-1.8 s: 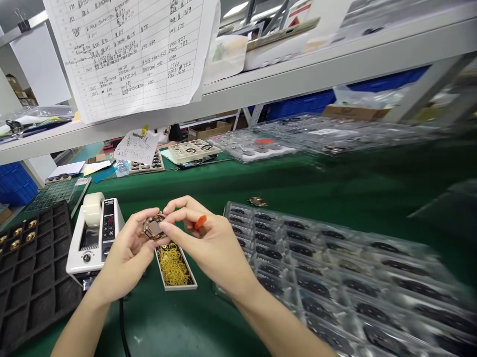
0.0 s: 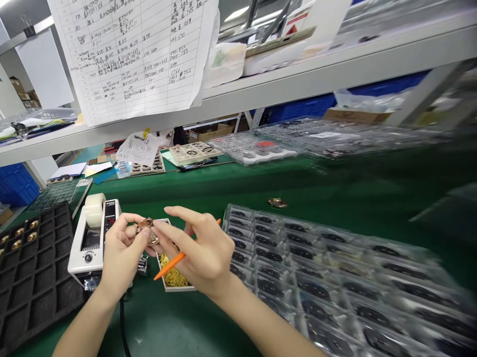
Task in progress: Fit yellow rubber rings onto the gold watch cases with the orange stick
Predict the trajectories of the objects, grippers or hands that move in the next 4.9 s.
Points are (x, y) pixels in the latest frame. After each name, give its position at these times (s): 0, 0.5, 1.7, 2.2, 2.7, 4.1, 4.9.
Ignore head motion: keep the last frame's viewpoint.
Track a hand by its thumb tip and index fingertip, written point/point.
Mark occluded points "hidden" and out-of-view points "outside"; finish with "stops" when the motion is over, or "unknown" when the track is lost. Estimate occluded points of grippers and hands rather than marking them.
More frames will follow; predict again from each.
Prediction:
orange stick: (183, 255) (186, 258) (194, 260) (189, 251) (184, 230) (201, 220) (175, 226)
gold watch case: (148, 231) (152, 237) (147, 237) (145, 235) (144, 221) (162, 218) (154, 242)
left hand: (154, 225)/(147, 226) (153, 235)/(157, 220) (156, 233)/(149, 233) (155, 234)/(147, 238) (149, 221)/(150, 227) (109, 272)/(111, 280) (146, 237)/(142, 252)
right hand: (163, 227)/(155, 229) (163, 229)/(156, 230) (161, 233)/(158, 240) (157, 233)/(171, 251) (156, 218)/(175, 242) (171, 225)/(176, 233) (161, 239)/(169, 250)

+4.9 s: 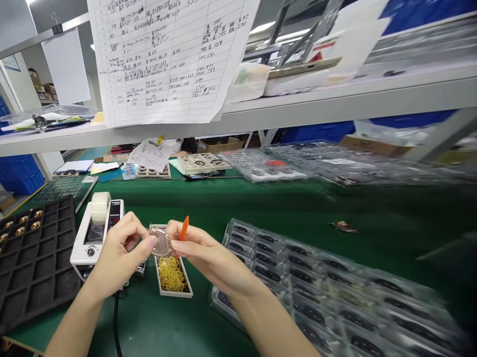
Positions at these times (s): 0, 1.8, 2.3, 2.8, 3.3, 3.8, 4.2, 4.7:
orange stick: (184, 229) hidden (173, 204) (237, 213) (186, 216) (194, 210) (204, 203) (219, 237)
gold watch case: (160, 242) hidden (175, 223) (185, 226) (185, 222) (187, 221) stops
gold watch case: hidden outside outside outside (152, 210) (112, 195) (114, 203) (144, 195)
left hand: (154, 236)/(147, 250) (92, 255)/(103, 249) outside unknown

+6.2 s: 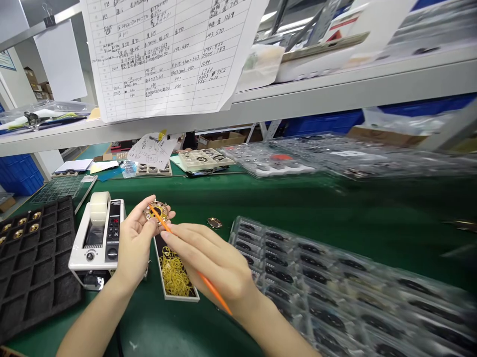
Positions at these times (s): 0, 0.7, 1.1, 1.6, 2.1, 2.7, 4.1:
orange stick: (186, 256) (260, 241) (195, 240) (208, 237) (191, 210) (417, 265) (386, 230)
gold watch case: (158, 213) (156, 224) (164, 223) (174, 224) (141, 205) (138, 201) (197, 238)
left hand: (162, 213)/(157, 196) (168, 223)/(168, 217) (175, 226)/(174, 208) (175, 232)/(180, 211) (152, 211)/(141, 192) (152, 210)/(141, 187) (215, 248)/(209, 242)
right hand: (179, 244)/(155, 238) (233, 220)/(211, 235) (178, 222)/(173, 226) (184, 226)/(184, 235) (185, 219)/(187, 225) (409, 274)/(414, 266) (348, 241)/(342, 231)

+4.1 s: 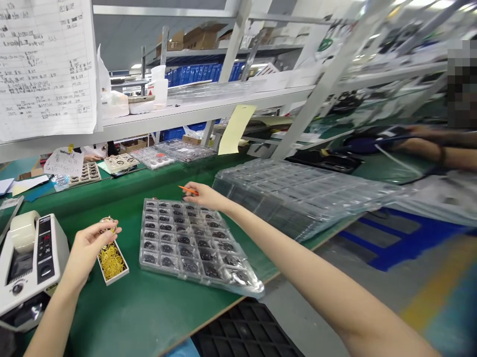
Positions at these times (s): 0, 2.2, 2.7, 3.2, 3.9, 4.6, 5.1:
orange stick: (189, 190) hidden (214, 210) (210, 211) (179, 198) (115, 208) (111, 210)
gold watch case: (109, 226) hidden hidden (125, 274) (102, 229) (91, 221) (94, 221)

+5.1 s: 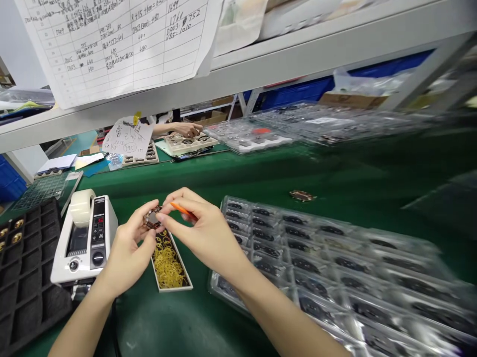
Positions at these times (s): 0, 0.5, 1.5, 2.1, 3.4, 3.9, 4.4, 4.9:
orange stick: (181, 209) (177, 210) (170, 210) (163, 213) (177, 225) (191, 222) (208, 220) (228, 216)
gold watch case: (154, 219) (156, 220) (156, 219) (150, 219) (154, 224) (155, 269) (155, 260) (137, 218)
dark round watch dial: (153, 218) (155, 219) (155, 219) (149, 218) hidden hidden hidden (137, 218)
left hand: (155, 229)/(160, 201) (155, 227)/(163, 204) (154, 225)/(162, 204) (155, 218)/(156, 206) (157, 226)/(157, 224) (136, 265)/(141, 290) (137, 258)/(146, 272) (139, 210)/(134, 208)
right hand: (161, 213)/(162, 222) (163, 213)/(162, 223) (164, 213)/(164, 222) (163, 215)/(163, 219) (162, 222)/(164, 232) unknown

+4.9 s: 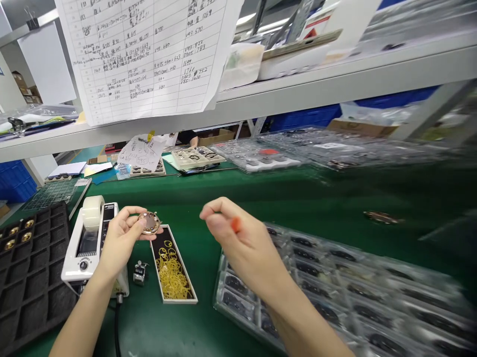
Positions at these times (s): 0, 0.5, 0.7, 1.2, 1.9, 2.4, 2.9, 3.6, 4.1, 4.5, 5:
orange stick: (236, 225) (198, 226) (197, 227) (194, 222) (185, 218) (197, 218) (241, 307) (218, 222) (219, 226) (210, 233) (195, 253)
gold watch case: (149, 223) (149, 228) (151, 228) (146, 232) (148, 220) (162, 221) (152, 218) (169, 225) (170, 225) (167, 226) (164, 231)
dark round watch dial: (149, 223) (149, 228) (151, 228) (146, 232) (149, 220) (163, 221) (178, 261) (169, 227) (170, 226) (167, 227) hidden
left hand: (153, 215)/(147, 214) (151, 221)/(152, 213) (149, 224)/(155, 215) (150, 224)/(155, 218) (152, 214)/(150, 207) (158, 227)/(162, 208) (150, 222)/(151, 204) (163, 236)/(169, 210) (166, 238)/(171, 211) (170, 235)/(166, 217) (161, 230)/(157, 226)
right hand: (208, 209)/(201, 228) (169, 221)/(177, 232) (170, 222)/(175, 233) (167, 222)/(163, 225) (168, 218)/(170, 226) (169, 220)/(170, 229) (198, 266)/(183, 272) (179, 223)/(181, 233) (177, 223)/(179, 234) (174, 223)/(176, 235) (173, 225)/(173, 233)

